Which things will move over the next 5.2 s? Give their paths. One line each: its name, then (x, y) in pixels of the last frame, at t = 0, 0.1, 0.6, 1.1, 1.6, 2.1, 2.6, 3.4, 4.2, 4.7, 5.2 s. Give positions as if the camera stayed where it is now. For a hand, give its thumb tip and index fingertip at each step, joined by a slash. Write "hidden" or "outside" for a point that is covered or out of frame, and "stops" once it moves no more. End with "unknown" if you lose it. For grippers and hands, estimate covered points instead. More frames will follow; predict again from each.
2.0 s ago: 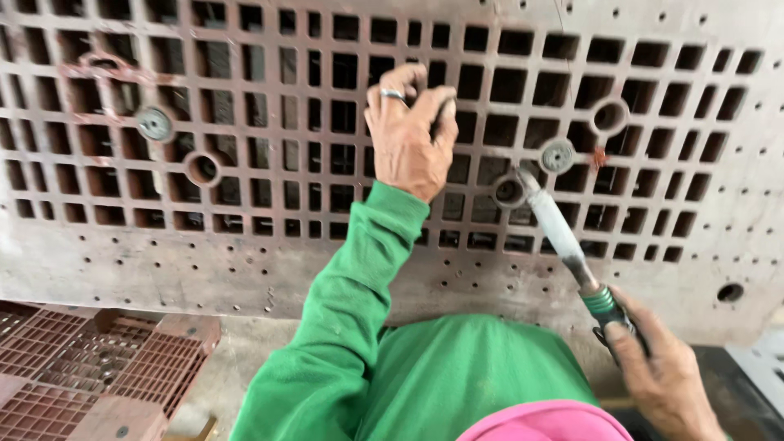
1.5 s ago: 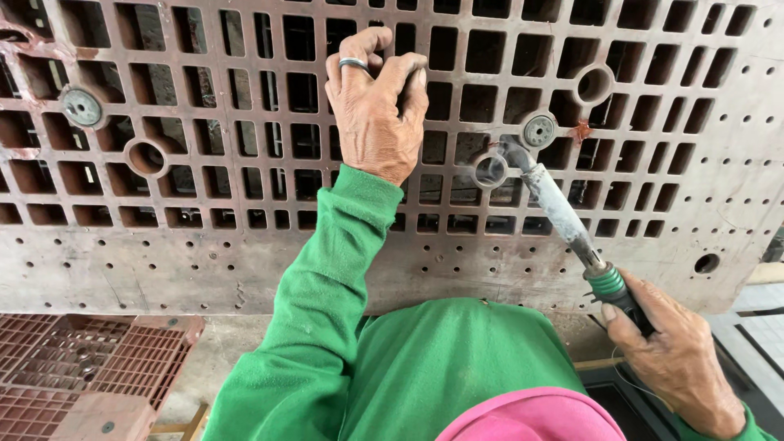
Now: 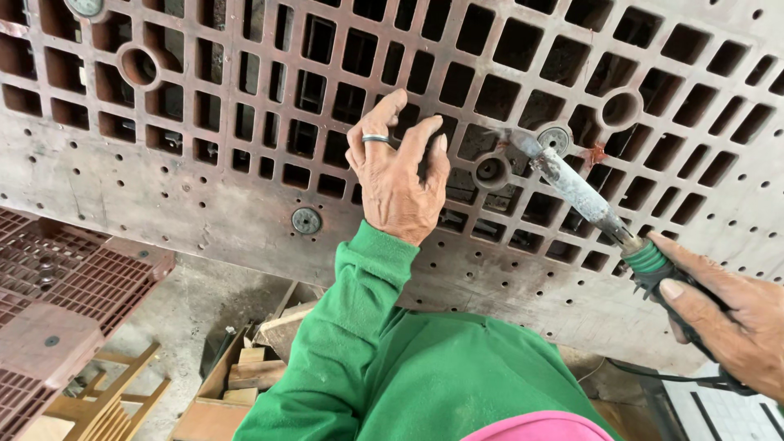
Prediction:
soldering iron with green and black handle: (615, 228) (618, 228) (630, 232) (625, 225) (643, 214) (635, 178) (623, 238) (580, 290) (562, 281) (587, 267) (583, 262)
right hand: (664, 286)/(655, 246) (671, 288)/(665, 248) (689, 289)/(678, 244) (681, 286)/(669, 229) (714, 277)/(701, 231) (739, 234)/(703, 185) (672, 294)/(668, 244) (636, 337)/(585, 321) (631, 335)/(571, 315) (619, 338)/(628, 292) (614, 328)/(622, 275)

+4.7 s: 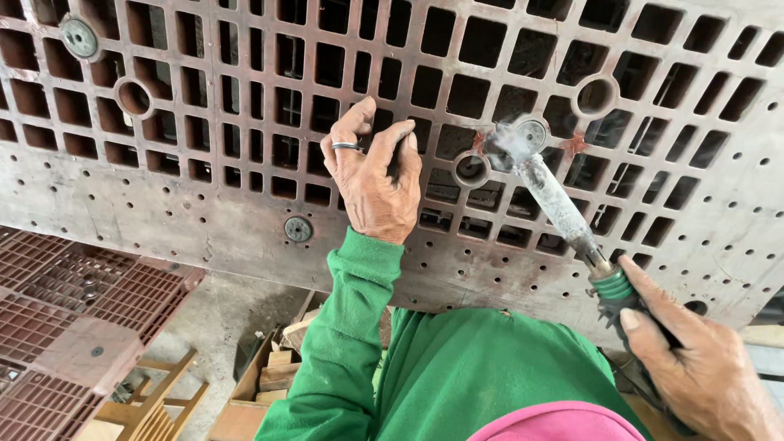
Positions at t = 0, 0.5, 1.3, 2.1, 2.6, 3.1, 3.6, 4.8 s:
soldering iron with green and black handle: (588, 249) (582, 245) (548, 259) (617, 261) (564, 249) (585, 232) (585, 240) (571, 262)
left hand: (411, 140)/(410, 123) (408, 140)/(405, 122) (403, 140)/(399, 124) (403, 140)/(399, 124) (429, 152)/(414, 126) (430, 151)/(415, 127) (425, 151)/(413, 129) (424, 147)/(421, 127)
right hand: (626, 320)/(633, 271) (617, 310)/(624, 255) (621, 318)/(558, 319) (641, 346)/(626, 307) (588, 328)/(603, 262) (606, 304)/(629, 248) (608, 309)/(630, 249) (638, 311)/(567, 317)

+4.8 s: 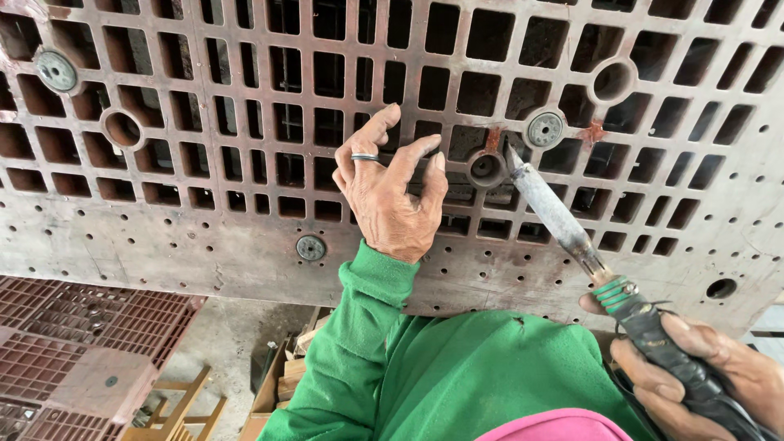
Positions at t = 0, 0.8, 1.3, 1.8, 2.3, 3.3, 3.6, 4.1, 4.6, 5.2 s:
soldering iron with green and black handle: (598, 272) (599, 252) (666, 271) (709, 262) (691, 237) (719, 239) (767, 249) (738, 255) (731, 248) (692, 296)
large grey-maroon perforated plastic pallet: (441, 135) (441, 135) (441, 135) (441, 135) (441, 135) (516, 159) (505, 187) (505, 218) (482, 260) (499, 415)
left hand: (440, 164)/(436, 144) (441, 167)/(440, 146) (435, 139)/(434, 120) (438, 278)/(440, 260) (518, 354)/(511, 339) (495, 267)/(501, 251) (492, 268)/(494, 245) (493, 262)/(489, 234) (496, 261)/(495, 233) (451, 282)/(459, 278)
right hand: (675, 323)/(597, 329) (679, 287)/(590, 294) (669, 375)/(643, 306) (668, 310)/(689, 286) (661, 297)/(679, 266) (678, 285)/(695, 269) (722, 262)/(738, 246) (697, 267)/(715, 245) (715, 221)/(709, 206) (634, 321)/(663, 310)

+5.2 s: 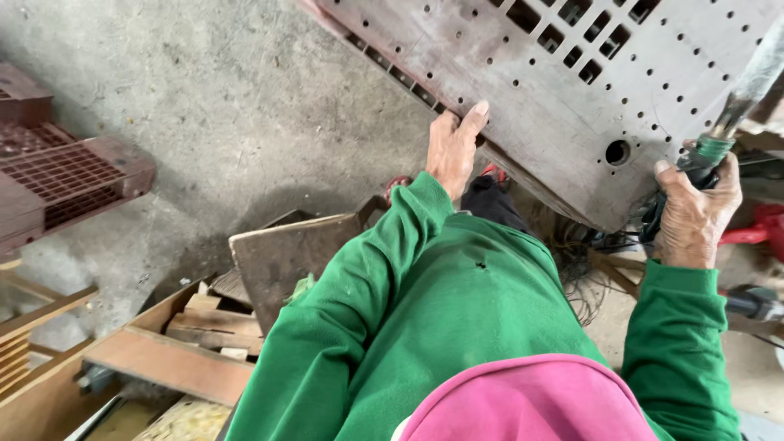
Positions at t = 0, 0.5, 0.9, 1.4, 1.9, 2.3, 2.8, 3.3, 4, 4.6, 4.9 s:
soldering iron with green and black handle: (728, 123) (728, 140) (721, 121) (661, 81) (641, 50) (672, 61) (630, 138) (455, 237) (470, 155) (506, 31) (511, 14)
large grey-maroon perforated plastic pallet: (588, 74) (598, 93) (596, 94) (596, 94) (579, 36) outside outside (520, 13) outside outside (414, 21)
left hand: (484, 106)/(486, 124) (458, 107)/(477, 118) (551, 211)/(531, 168) (553, 222)/(554, 213) (472, 87)/(454, 81) (466, 19)/(453, 33) (428, 76)/(406, 77) (265, 119)/(281, 113) (177, 50)/(195, 62) (313, 130)/(271, 110) (259, 249)/(243, 268)
right hand: (662, 170)/(692, 153) (667, 170)/(695, 157) (663, 153)/(691, 144) (625, 112)/(646, 92) (601, 91)/(624, 75) (619, 109)/(648, 101) (580, 177)/(602, 172) (441, 276)/(459, 251) (476, 203)/(488, 164) (525, 84)/(529, 56) (529, 70)/(528, 42)

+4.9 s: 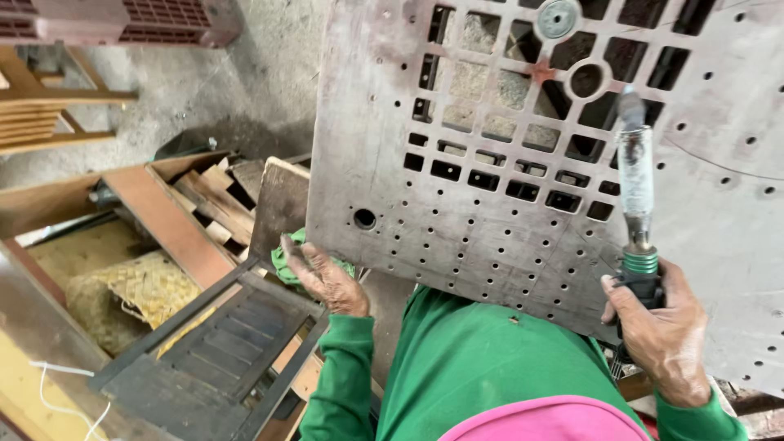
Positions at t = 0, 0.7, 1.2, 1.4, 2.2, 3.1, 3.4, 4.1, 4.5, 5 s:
soldering iron with green and black handle: (638, 230) (612, 270) (631, 229) (623, 222) (635, 212) (650, 221) (596, 162) (687, 371) (635, 393) outside
large grey-maroon perforated plastic pallet: (564, 159) (543, 164) (551, 121) (560, 115) (561, 112) (594, 115) stops
left hand: (306, 250)/(283, 235) (303, 247)/(338, 205) (307, 188)/(340, 156) (310, 167)/(340, 137) (336, 168)/(341, 153) (456, 198)/(465, 169) (488, 186)/(504, 158) (505, 188)/(509, 173) (532, 195)/(537, 178) (562, 393)/(631, 345)
right hand: (610, 285)/(631, 259) (587, 322)/(600, 305) (591, 282)/(607, 265) (583, 271)/(601, 254) (583, 255)/(602, 245) (589, 250)/(605, 255) (542, 213)/(562, 200) (620, 381)/(635, 380) (581, 421)/(612, 402) outside

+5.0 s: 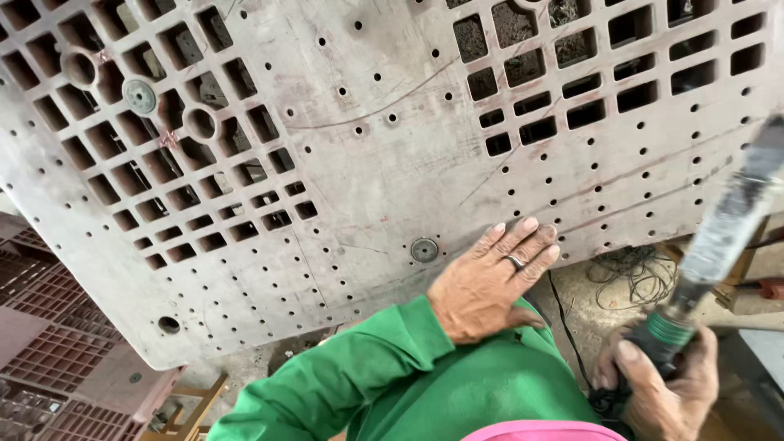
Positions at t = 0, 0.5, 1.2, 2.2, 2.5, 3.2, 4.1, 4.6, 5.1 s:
soldering iron with green and black handle: (688, 292) (545, 263) (513, 275) (525, 262) (525, 259) (519, 244) (501, 267) (504, 258) (529, 241)
left hand: (546, 307)/(549, 214) (467, 65)/outside (460, 41)/outside (464, 45)/(448, 23) (480, 50)/(436, 61) (480, 23)/(440, 40) (478, 35)/(451, 43) (473, 34)/(447, 34) (467, 32)/(441, 28)
right hand: (628, 348)/(659, 316) (534, 339)/(576, 292) (518, 338)/(543, 302) (542, 334)/(562, 291) (547, 329)/(558, 279) (537, 314)/(555, 270) (502, 336)/(526, 299) (506, 323)/(533, 285) (548, 304)/(562, 260)

